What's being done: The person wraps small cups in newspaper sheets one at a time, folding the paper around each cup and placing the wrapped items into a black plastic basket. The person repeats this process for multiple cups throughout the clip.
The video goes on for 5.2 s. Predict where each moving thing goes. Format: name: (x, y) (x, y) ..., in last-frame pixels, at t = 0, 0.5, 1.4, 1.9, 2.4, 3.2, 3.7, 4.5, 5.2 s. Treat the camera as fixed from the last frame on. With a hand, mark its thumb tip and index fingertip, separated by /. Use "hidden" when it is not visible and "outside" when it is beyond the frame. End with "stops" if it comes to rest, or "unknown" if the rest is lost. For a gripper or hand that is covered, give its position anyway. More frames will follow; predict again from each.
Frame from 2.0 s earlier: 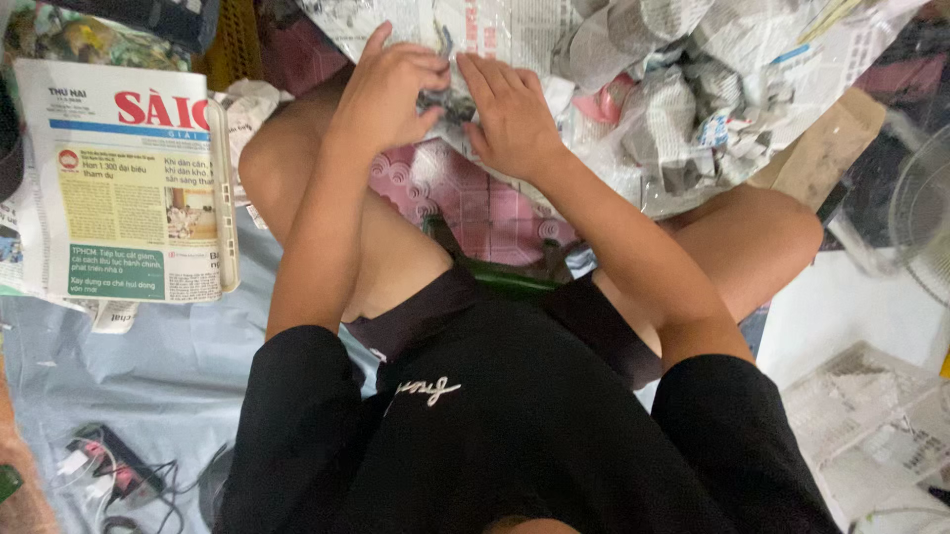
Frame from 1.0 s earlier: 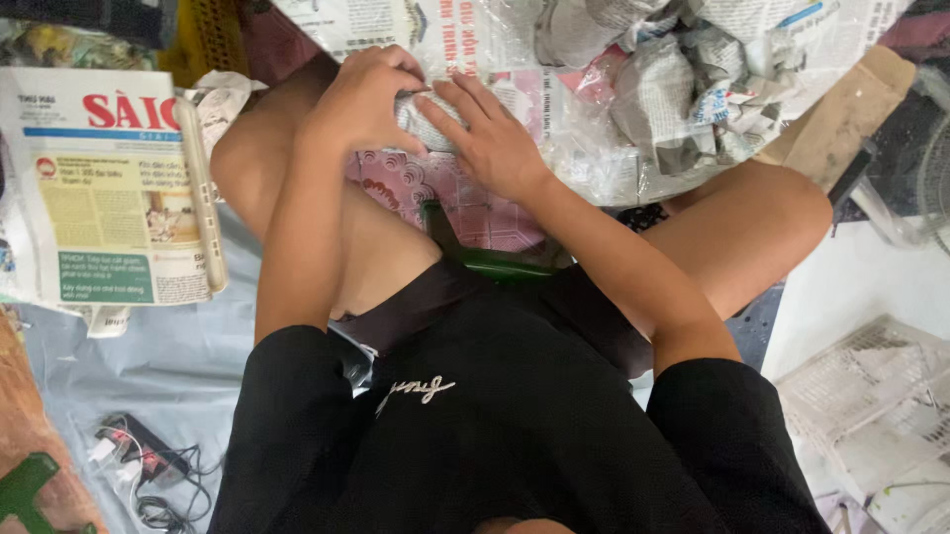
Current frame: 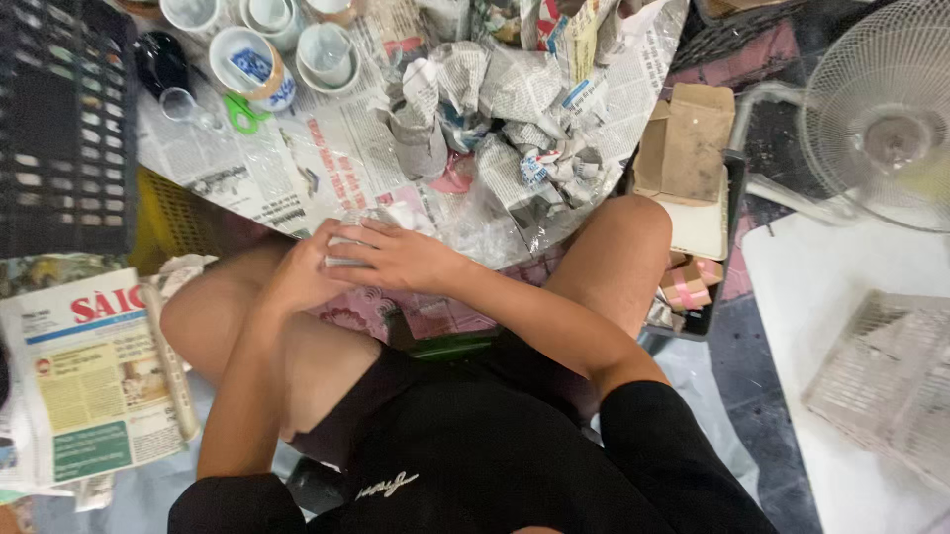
cup wrapped in newspaper: (350, 252) (404, 237) (394, 248) (393, 268) (388, 268) (393, 256) (435, 269) (425, 60) outside
left hand: (357, 275)/(347, 230) (394, 278)/(384, 212) (396, 286)/(389, 249) (390, 296)/(403, 250) (390, 298)/(392, 255) (397, 287)/(392, 228) (426, 296)/(413, 230) unknown
right hand: (370, 276)/(325, 269) (440, 300)/(429, 195) (431, 273)/(416, 250) (412, 273)/(391, 243) (411, 272)/(386, 240) (410, 299)/(412, 227) (444, 312)/(478, 239) (445, 249)/(483, 185) (444, 227)/(484, 176)

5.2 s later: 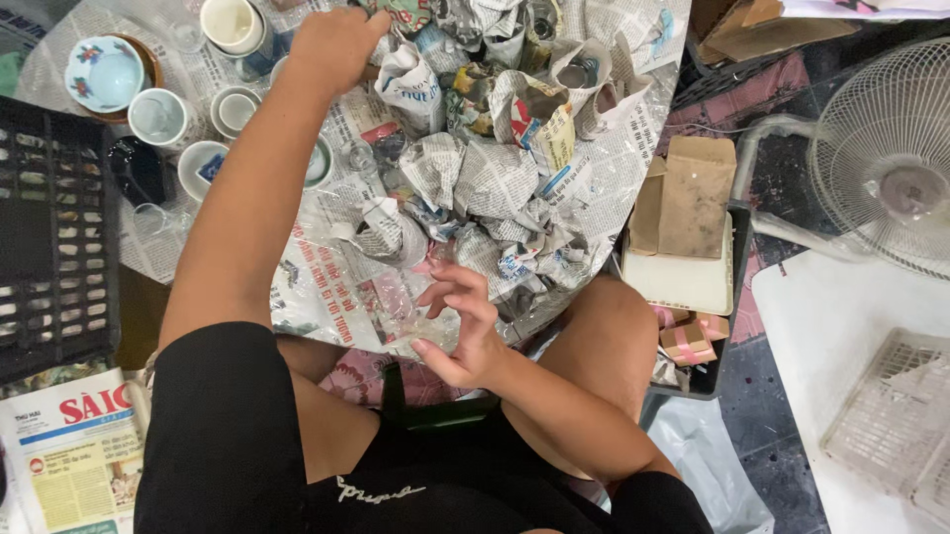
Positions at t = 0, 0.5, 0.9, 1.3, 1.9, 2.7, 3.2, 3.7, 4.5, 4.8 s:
cup wrapped in newspaper: (389, 18) (340, 41) (340, 41) (340, 41) (340, 41) (340, 41) (340, 41) (340, 41) hidden hidden
newspaper sheet with blue headline: hidden hidden hidden hidden hidden hidden hidden outside (427, 376) (438, 353)
right hand: (419, 337)/(449, 297) (393, 345)/(409, 317) (321, 407)/(296, 392) (230, 532)/(164, 524) (217, 529)/(166, 497) (226, 507)/(179, 473) (238, 483)/(197, 446) (269, 471)/(245, 436) (435, 364)/(442, 362) (448, 336)/(471, 341)

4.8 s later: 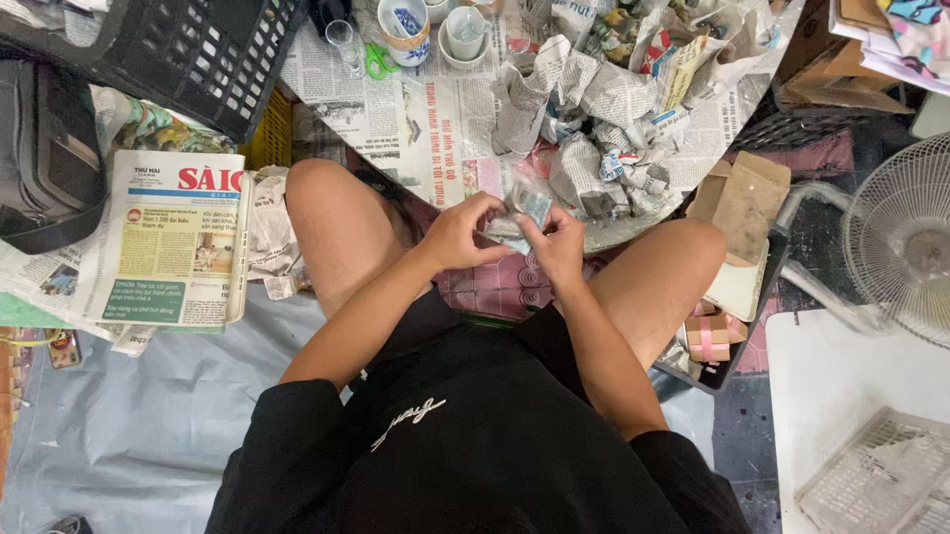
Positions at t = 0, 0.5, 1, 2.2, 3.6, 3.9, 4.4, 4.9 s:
newspaper sheet with blue headline: (515, 217) (507, 180) (491, 219) (515, 173) (431, 175) (425, 166) (419, 132) (427, 138)
left hand: (507, 244)/(499, 212) (467, 173)/(472, 164) (484, 182)/(483, 176) (466, 178)/(460, 182) (421, 219)/(419, 168) (446, 198)/(434, 155) (435, 171)/(454, 117) (472, 193)/(472, 145)
right hand: (520, 218)/(535, 231) (539, 207)/(536, 219) (517, 222)/(503, 215) (568, 197)/(572, 190) (487, 195)/(501, 185) (484, 197)/(512, 174) (466, 195)/(482, 161) (392, 43)/(383, 36)

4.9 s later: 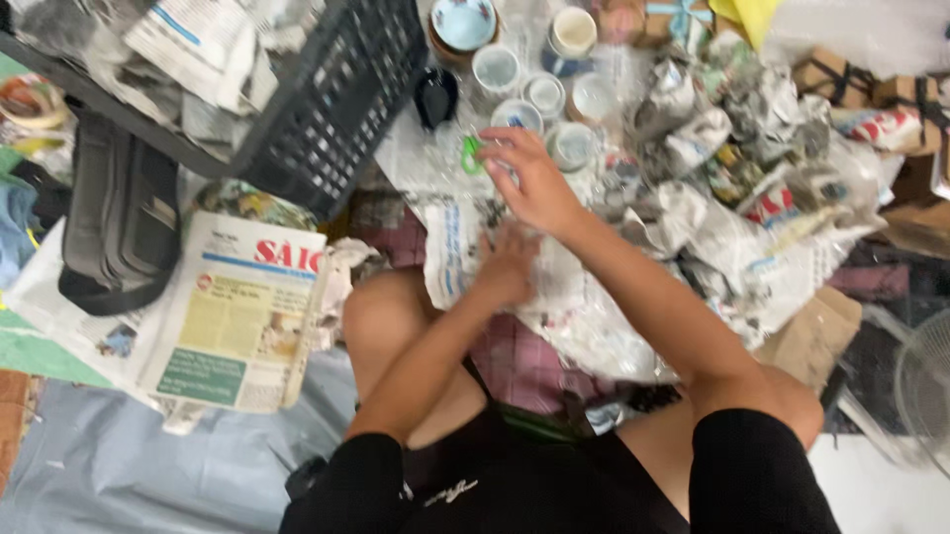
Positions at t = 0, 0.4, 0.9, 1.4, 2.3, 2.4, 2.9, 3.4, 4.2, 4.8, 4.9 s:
small light blue floral bowl: (463, 21) (463, 21) (470, 20) (471, 21) (479, 67) (493, 132) (528, 258) (515, 277) (510, 276) stops
newspaper sheet with blue headline: (497, 255) (497, 255) (497, 255) (497, 255) (497, 255) (497, 255) (497, 255) (510, 250) (536, 265) (520, 264) (523, 265)
left hand: (529, 289)/(536, 237) (537, 286)/(551, 242) (541, 287)/(553, 239) (545, 293)/(555, 238) (544, 293)/(548, 237) (542, 286)/(540, 231) (448, 248)/(436, 217) (456, 265)/(444, 251) (473, 269)/(478, 259) (487, 260)/(475, 272) (488, 261)/(478, 271)
right hand: (490, 165)/(480, 154) (458, 39)/(464, 48) (448, 58)/(469, 75) (451, 73)/(466, 68) (500, 84)/(497, 58) (512, 150)/(518, 112) (526, 284)/(522, 273) (523, 300)/(514, 295) (508, 307)/(499, 299) (539, 230)/(564, 197) (536, 231)/(566, 197)

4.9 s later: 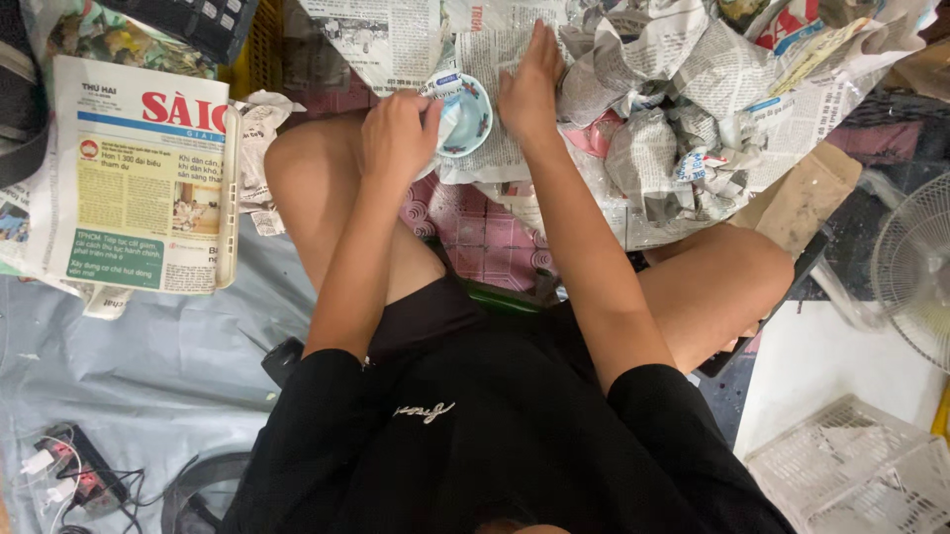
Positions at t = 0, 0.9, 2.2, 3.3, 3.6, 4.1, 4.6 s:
newspaper sheet with blue headline: (487, 114) (435, 118) (446, 124) (434, 131) (440, 127) (441, 118) (438, 117)
left hand: (440, 102)/(429, 118) (425, 104)/(421, 117) (441, 89)/(449, 63) (441, 78)/(431, 62) stops
right hand: (504, 74)/(542, 22) (440, 125)/(436, 112) (455, 158)/(454, 118) (428, 239)/(435, 184) (431, 199)/(449, 164) (464, 133)/(477, 110) (431, 174)/(445, 132)

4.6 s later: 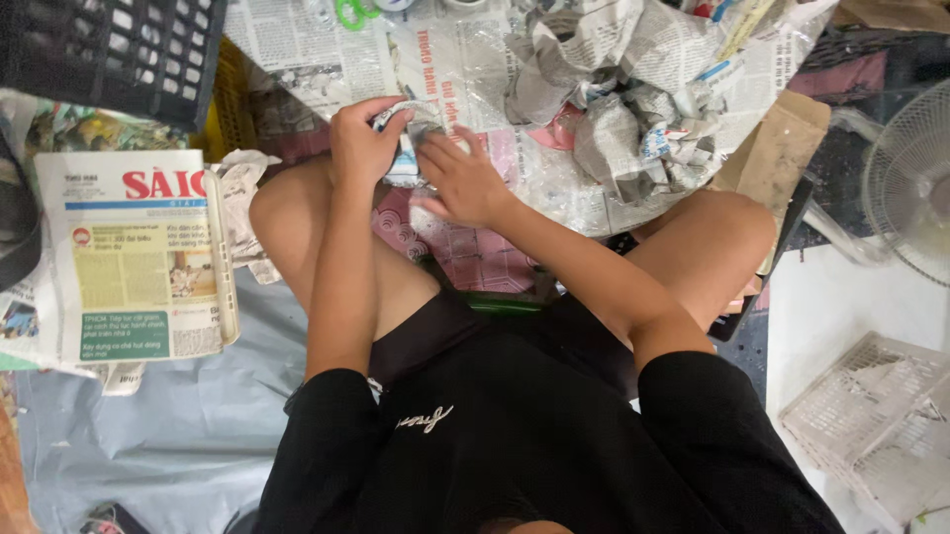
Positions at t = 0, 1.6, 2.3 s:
left hand: (409, 111)/(400, 98) (590, 258)/(616, 194) (524, 231)/(546, 192)
right hand: (414, 199)/(420, 157) outside outside

